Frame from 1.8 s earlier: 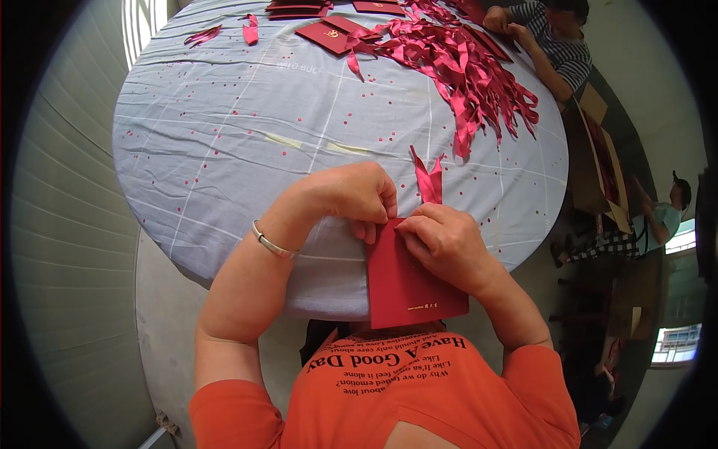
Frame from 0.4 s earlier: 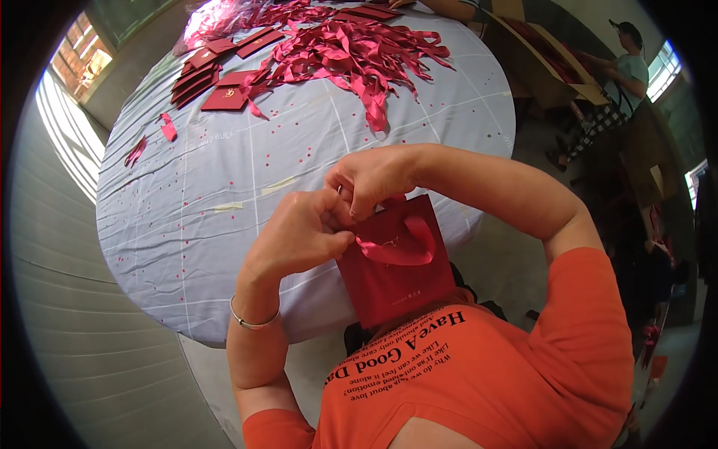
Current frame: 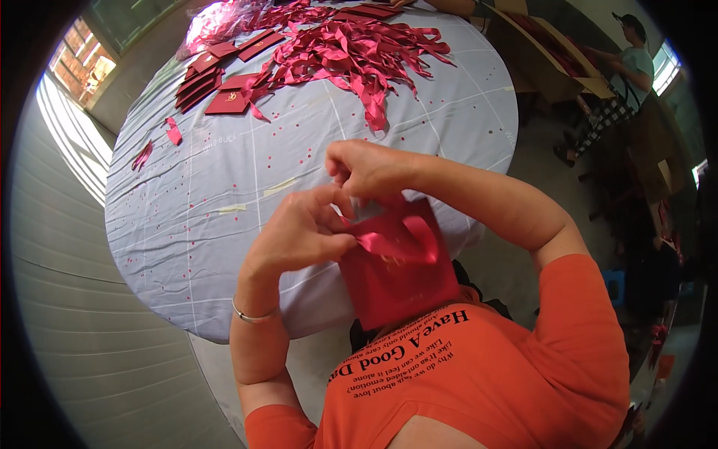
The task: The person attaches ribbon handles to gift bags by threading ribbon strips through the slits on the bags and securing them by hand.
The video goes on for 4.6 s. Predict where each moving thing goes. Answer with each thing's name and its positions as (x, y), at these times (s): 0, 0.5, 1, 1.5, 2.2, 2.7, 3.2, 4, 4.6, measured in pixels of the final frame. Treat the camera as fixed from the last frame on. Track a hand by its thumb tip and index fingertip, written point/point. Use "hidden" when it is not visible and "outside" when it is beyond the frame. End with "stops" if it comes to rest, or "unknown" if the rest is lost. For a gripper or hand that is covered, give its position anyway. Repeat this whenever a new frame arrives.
red gift bag with gold logo: (398, 267) (392, 268) (397, 268) (398, 270) (402, 269) (401, 265) (371, 262) (200, 125) (204, 128)
pink satin ribbon strip: (404, 254) (394, 243) (405, 207) (405, 263) (407, 275) (375, 229) (360, 220) (199, 95) (209, 104)
left hand: (345, 237)/(344, 224) (349, 237)/(360, 217) (352, 243)/(365, 225) (354, 246)/(364, 240) (353, 250)/(360, 246) (349, 246)/(349, 241) (331, 225)/(331, 219) (248, 170)/(231, 166) (255, 172)/(239, 167)
right hand: (343, 201)/(336, 185) (436, 258)/(427, 241) (401, 203)/(401, 190) (375, 200)/(358, 191) (366, 240)/(337, 236) (351, 157)/(345, 140) (394, 204)/(403, 201) (222, 91)/(223, 83) (260, 103)/(265, 100)

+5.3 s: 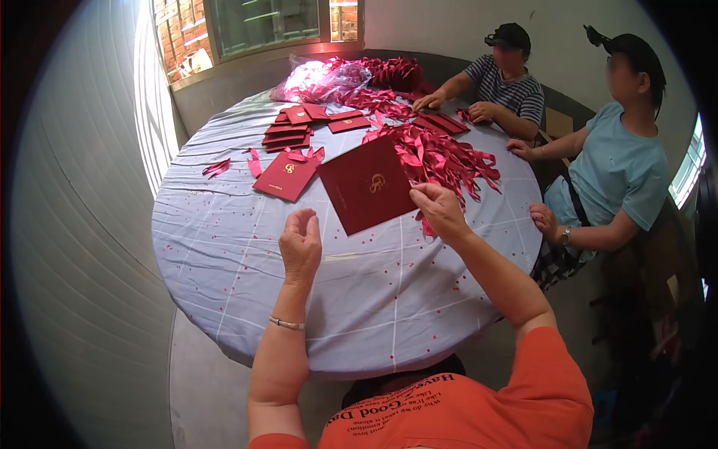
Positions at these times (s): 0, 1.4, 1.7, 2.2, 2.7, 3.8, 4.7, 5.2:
red gift bag with gold logo: (368, 185) (409, 278) (393, 285) (386, 281) (385, 300) (375, 310) stops
pink satin ribbon strip: hidden hidden hidden hidden hidden (415, 244) (439, 259) (445, 264)
left hand: (313, 218)/(311, 213) (346, 238)/(359, 229) (364, 256)/(364, 234) (358, 258)/(360, 245) (368, 274)/(369, 266) (365, 273)/(365, 269) (371, 274)/(369, 275) (372, 274)/(370, 273)
right hand: (411, 190)/(407, 191) (410, 245)/(400, 227) (384, 256)/(375, 242) (402, 264)/(399, 248) (389, 276)/(389, 263) (410, 290)/(403, 278) (401, 279)/(399, 273) (393, 278)/(395, 275)

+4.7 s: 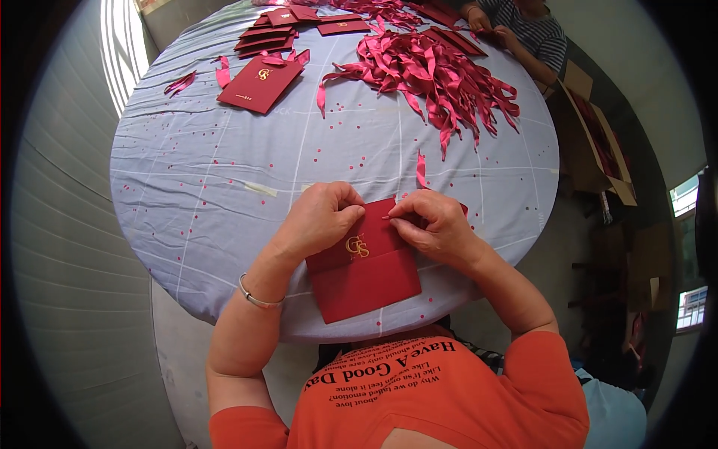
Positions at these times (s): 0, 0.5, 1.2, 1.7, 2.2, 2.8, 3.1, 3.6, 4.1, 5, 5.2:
red gift bag with gold logo: (362, 262) (364, 265) (366, 264) (371, 266) (367, 264) (369, 271) (361, 270) (361, 270) (361, 269) (375, 263) (379, 263)
pink satin ribbon strip: (449, 202) (455, 210) (443, 240) (443, 244) (435, 252) (421, 240) (391, 218) (392, 206) (430, 203) (380, 241) (385, 240)
left hand: (360, 209)/(357, 209) (362, 209)/(359, 208) (366, 210)/(363, 205) (382, 219)/(381, 213) (377, 217)/(375, 210) (378, 223)/(379, 215) (370, 220)/(370, 213) (366, 222)/(367, 215) (364, 220)/(365, 213) (359, 213)/(365, 196) (352, 211)/(355, 198)
right hand: (397, 220)/(396, 213) (388, 218)/(391, 214) (386, 188)/(381, 182) (391, 216)/(370, 207) (384, 199)/(371, 185) (383, 193)/(369, 179) (396, 151)/(392, 138) (406, 166)/(422, 183) (468, 161)/(466, 157) (377, 208)/(374, 202) (384, 207)/(380, 201)

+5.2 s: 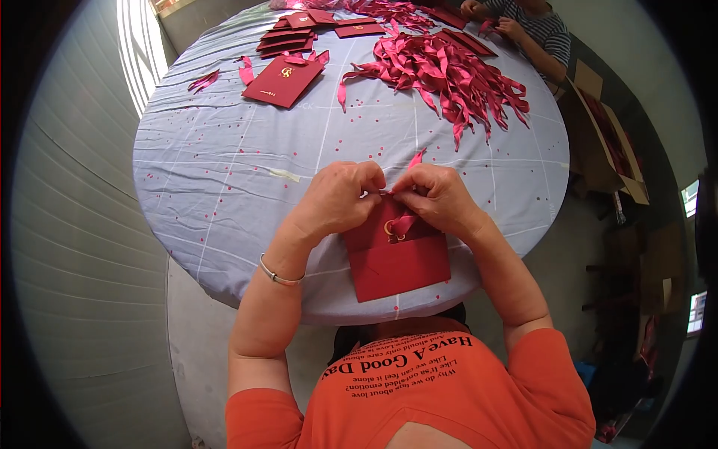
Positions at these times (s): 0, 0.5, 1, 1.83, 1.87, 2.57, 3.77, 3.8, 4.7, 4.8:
red gift bag with gold logo: (396, 246) (404, 250) (411, 249) (407, 257) (407, 257) (404, 262) (411, 254) (410, 254) (408, 263) (408, 263)
pink satin ribbon strip: (402, 224) (413, 227) (413, 219) (395, 242) (396, 242) (415, 179) (402, 251) (401, 252) (402, 235) (404, 228)
left hand: (371, 196)/(373, 184) (371, 202)/(377, 195) (362, 211)/(372, 209) (369, 213)/(372, 213) (370, 212)/(372, 213) (372, 213)/(371, 213) (379, 213)/(382, 204) (377, 212)/(381, 204) (380, 215)/(393, 206) (381, 217)/(394, 207)
right hand: (401, 193)/(398, 187) (406, 198)/(406, 194) (406, 189)/(403, 182) (390, 220)/(389, 216) (388, 219)/(388, 216) (384, 215)/(384, 213) (394, 208)/(375, 196) (392, 207)/(375, 192) (421, 238)/(424, 233) (422, 226)/(426, 223)

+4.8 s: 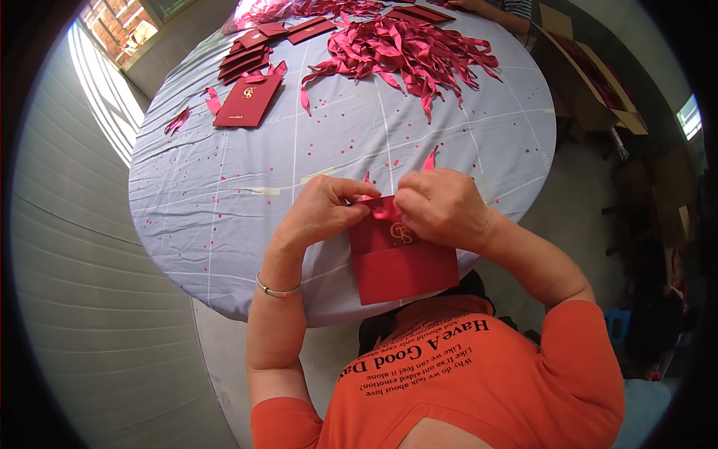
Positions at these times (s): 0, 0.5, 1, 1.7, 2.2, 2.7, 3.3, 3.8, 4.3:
red gift bag with gold logo: (403, 248) (406, 251) (410, 254) (399, 256) (368, 277) (367, 283) (362, 284) (369, 280) (370, 284)
pink satin ribbon strip: (387, 214) (403, 213) (404, 212) (396, 213) (386, 237) (385, 245) (374, 235) (386, 242) (390, 246)
left hand: (365, 209)/(376, 196) (368, 212)/(378, 197) (368, 217)/(372, 205) (363, 216)/(371, 207) (351, 220)/(363, 217) (351, 225)/(364, 222) (354, 222)/(364, 216) (356, 224)/(367, 221) (361, 228)/(372, 225)
right hand: (406, 208)/(407, 204) (391, 184)/(389, 177) (364, 167)/(366, 151) (443, 179)/(436, 172) (433, 217)/(429, 211) (452, 178)/(447, 169) (374, 242)/(388, 238) (428, 232)/(420, 223) (437, 203)/(440, 196)

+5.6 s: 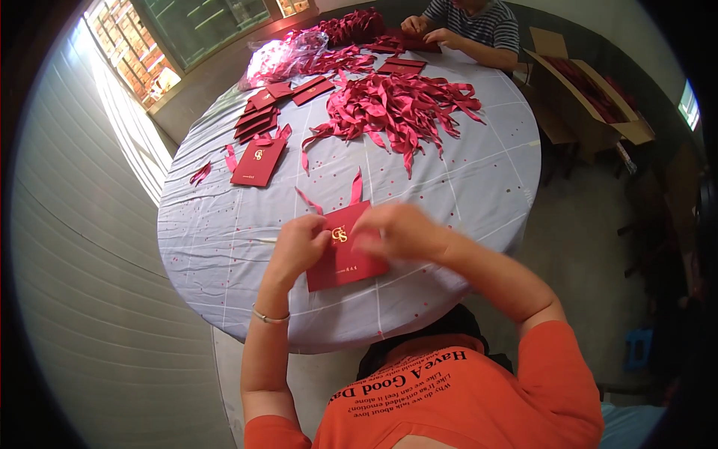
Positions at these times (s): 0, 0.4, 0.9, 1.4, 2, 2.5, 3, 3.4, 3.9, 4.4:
red gift bag with gold logo: (344, 248) (352, 248) (363, 271) (364, 276) (366, 279) (364, 275) (368, 273) (373, 280) (378, 286) (379, 289)
pink satin ribbon strip: (356, 191) (360, 191) (361, 206) (360, 208) (360, 210) (355, 203) (330, 210) (331, 212) (341, 216) (341, 218)
pink satin ribbon strip: hidden (412, 147) (410, 179) (404, 181) (410, 188) (397, 180) (405, 227) (408, 232) (396, 227) (394, 225)
left hand: (322, 228)/(321, 219) (346, 233)/(343, 217) (351, 238)/(346, 230) (351, 233)/(348, 234) (356, 235)/(354, 236) (353, 230)/(349, 229) (361, 230)/(356, 229) (366, 234)/(360, 235) (373, 243)/(370, 240) (372, 247)/(370, 244)
right hand: (369, 238)/(366, 228) (414, 175)/(411, 173) (372, 228)/(366, 223) (373, 227)/(367, 220) (372, 239)/(375, 236) (363, 225)/(362, 218) (364, 220)/(363, 214) (367, 227)/(367, 228) (370, 201)/(368, 189) (376, 178)/(379, 170)

